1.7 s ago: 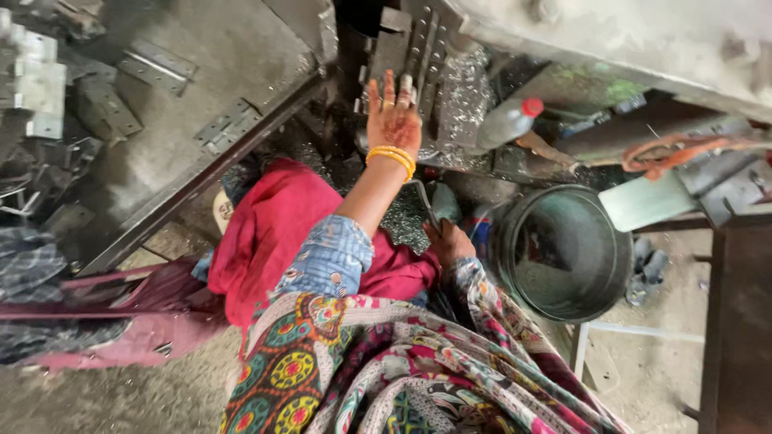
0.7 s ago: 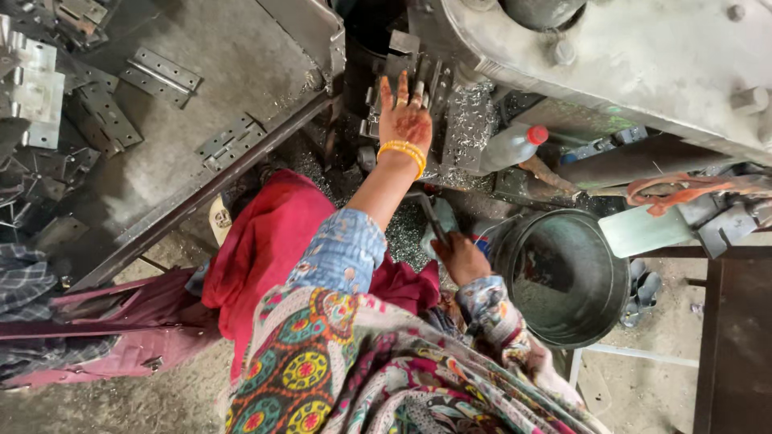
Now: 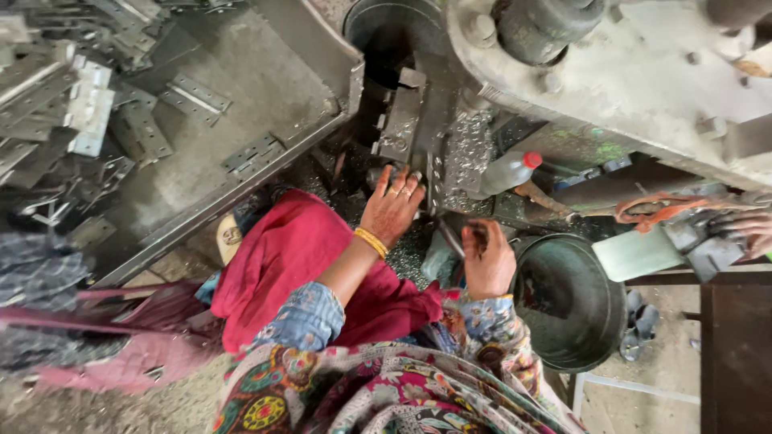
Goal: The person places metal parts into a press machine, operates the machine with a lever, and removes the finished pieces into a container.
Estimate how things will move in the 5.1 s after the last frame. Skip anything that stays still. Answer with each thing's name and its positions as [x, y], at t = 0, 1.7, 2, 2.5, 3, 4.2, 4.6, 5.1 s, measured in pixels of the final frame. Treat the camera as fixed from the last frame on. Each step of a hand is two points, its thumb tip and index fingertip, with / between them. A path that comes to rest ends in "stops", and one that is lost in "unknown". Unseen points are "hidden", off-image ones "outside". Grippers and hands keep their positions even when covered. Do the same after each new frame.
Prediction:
bent metal lever handle: [451, 236] [427, 234] [421, 247] [425, 246] [435, 234] [431, 228] [431, 236] [422, 238]
steel hinge: [408, 183] [424, 119] [423, 115] [415, 108] [422, 104] stops
steel hinge: [195, 100] [195, 100] [195, 100] [195, 100] [161, 110] [416, 167] [412, 162] [413, 148]
left hand: [409, 198]/[417, 181] [380, 129]/[389, 113] [406, 150]/[409, 125] [418, 147]/[414, 126] [145, 107]/[147, 92] [420, 154]/[422, 153] [415, 181]/[408, 160] [405, 170]/[403, 152]
right hand: [471, 229]/[478, 222] [427, 260]/[437, 266] [416, 264]/[430, 267] [421, 262]/[432, 265] [455, 234]/[463, 231] [438, 240]/[448, 228] [424, 254]/[443, 241] [429, 268]/[436, 259]

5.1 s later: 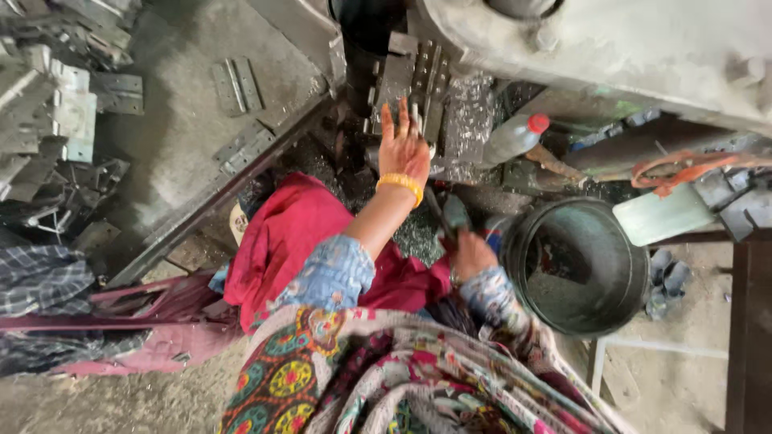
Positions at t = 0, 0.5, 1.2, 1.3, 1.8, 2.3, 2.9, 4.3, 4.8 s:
steel hinge: [422, 121] [426, 120] [421, 109] [418, 99] [427, 89] [422, 75] [426, 117] [430, 78] [422, 73]
left hand: [416, 145]/[413, 125] [422, 152]/[415, 134] [409, 111]/[411, 84] [388, 104]/[378, 75] [410, 121]/[413, 94] [415, 108]/[417, 81] [436, 132]/[430, 125] [416, 117]/[418, 91] [409, 114]/[406, 97]
right hand: [448, 245]/[455, 235] [437, 243]/[449, 246] [438, 242]/[448, 244] [429, 243]/[442, 246] [431, 244]/[445, 246] [430, 246]/[443, 246] [458, 214]/[468, 202] [434, 239]/[449, 238] [430, 242]/[444, 240]

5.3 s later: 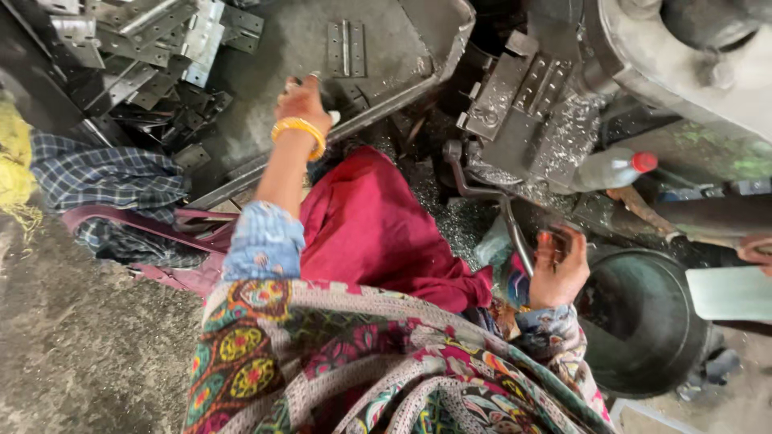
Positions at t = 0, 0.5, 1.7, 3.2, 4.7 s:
bent metal lever handle: [516, 234] [507, 231] [490, 232] [497, 228] [488, 236]
steel hinge: [328, 102] [449, 89] [526, 115] [534, 176] [529, 121]
left hand: [331, 114]/[310, 78] [436, 117]/[436, 106] [497, 112]/[507, 82] [510, 143]/[517, 132] [506, 147]/[504, 126]
right hand: [546, 233]/[557, 227] [526, 240]/[536, 230] [483, 255]/[495, 262] [488, 242]/[502, 244] [484, 250]/[496, 249]

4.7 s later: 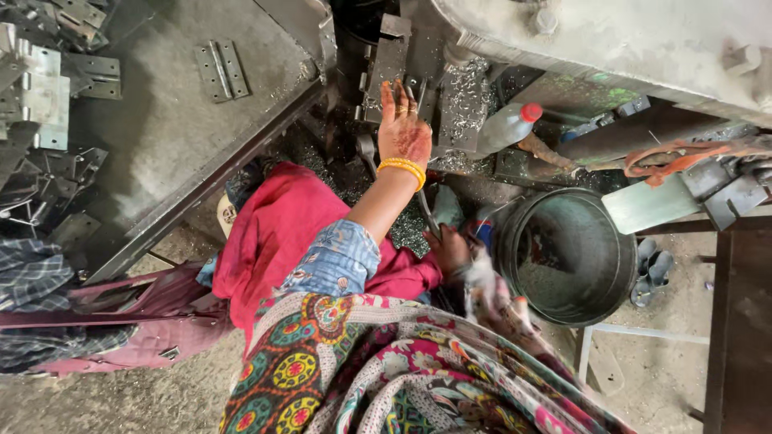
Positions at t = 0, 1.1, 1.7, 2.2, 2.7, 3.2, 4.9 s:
bent metal lever handle: [429, 216] [430, 208] [422, 217] [450, 209] [440, 190] [439, 205] [432, 216]
steel hinge: [417, 101] [418, 81] [415, 59] [419, 67] stops
steel hinge: [221, 70] [221, 70] [221, 70] [211, 68] [215, 105] [409, 121] [420, 107]
left hand: [413, 129]/[407, 109] [392, 102]/[393, 80] [399, 94]/[401, 69] [239, 81]/[213, 61] [221, 119]/[226, 110] [410, 133]/[409, 113] [409, 121]/[415, 101]
right hand: [429, 230]/[441, 226] [427, 231]/[441, 233] [422, 231]/[435, 233] [476, 206]/[482, 195] [453, 198]/[460, 193] [442, 219]/[456, 200] [431, 237]/[443, 242]

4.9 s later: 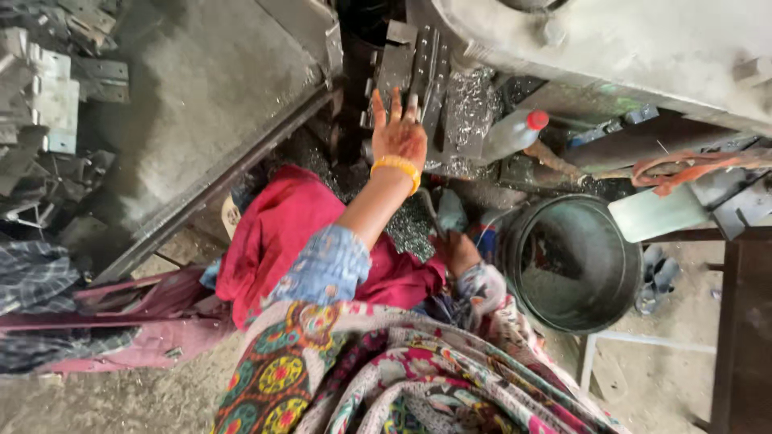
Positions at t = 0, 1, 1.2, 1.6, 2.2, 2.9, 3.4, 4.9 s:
steel hinge: [422, 108] [421, 65] [423, 70] [424, 132] [412, 113] [414, 88] [418, 74] hidden
left hand: [410, 122]/[416, 102] [410, 100]/[414, 74] [411, 106]/[411, 83] [431, 136]/[431, 123] [415, 136]/[407, 119] [409, 119]/[410, 96] [405, 108]/[408, 85] [244, 109]/[210, 91]
right hand: [433, 237]/[444, 241] [426, 241]/[442, 238] [428, 241]/[441, 238] [432, 223]/[445, 214] [435, 233]/[451, 226] [425, 233]/[438, 235] [427, 238]/[439, 240] [471, 198]/[466, 198]

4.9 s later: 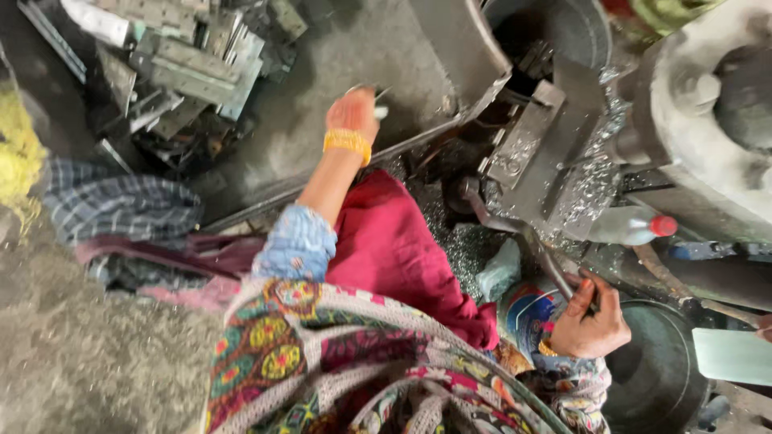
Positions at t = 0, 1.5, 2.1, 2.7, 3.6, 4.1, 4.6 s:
bent metal lever handle: [549, 265] [560, 267] [560, 276] [554, 269] [502, 273] stops
steel hinge: hidden hidden [393, 103] [547, 191] [553, 176] [566, 157] [573, 144]
left hand: [397, 108]/[375, 82] [329, 110]/[292, 103] [374, 102]/[370, 89] [518, 181]/[527, 166] [541, 190]/[545, 166] [540, 175]/[555, 148] [548, 165]/[560, 139]
right hand: [592, 279]/[583, 276] [596, 275]/[591, 271] [589, 277]/[585, 276] [554, 284]/[569, 272] [495, 292]/[510, 289] [493, 288]/[503, 288] [495, 297]/[508, 297]

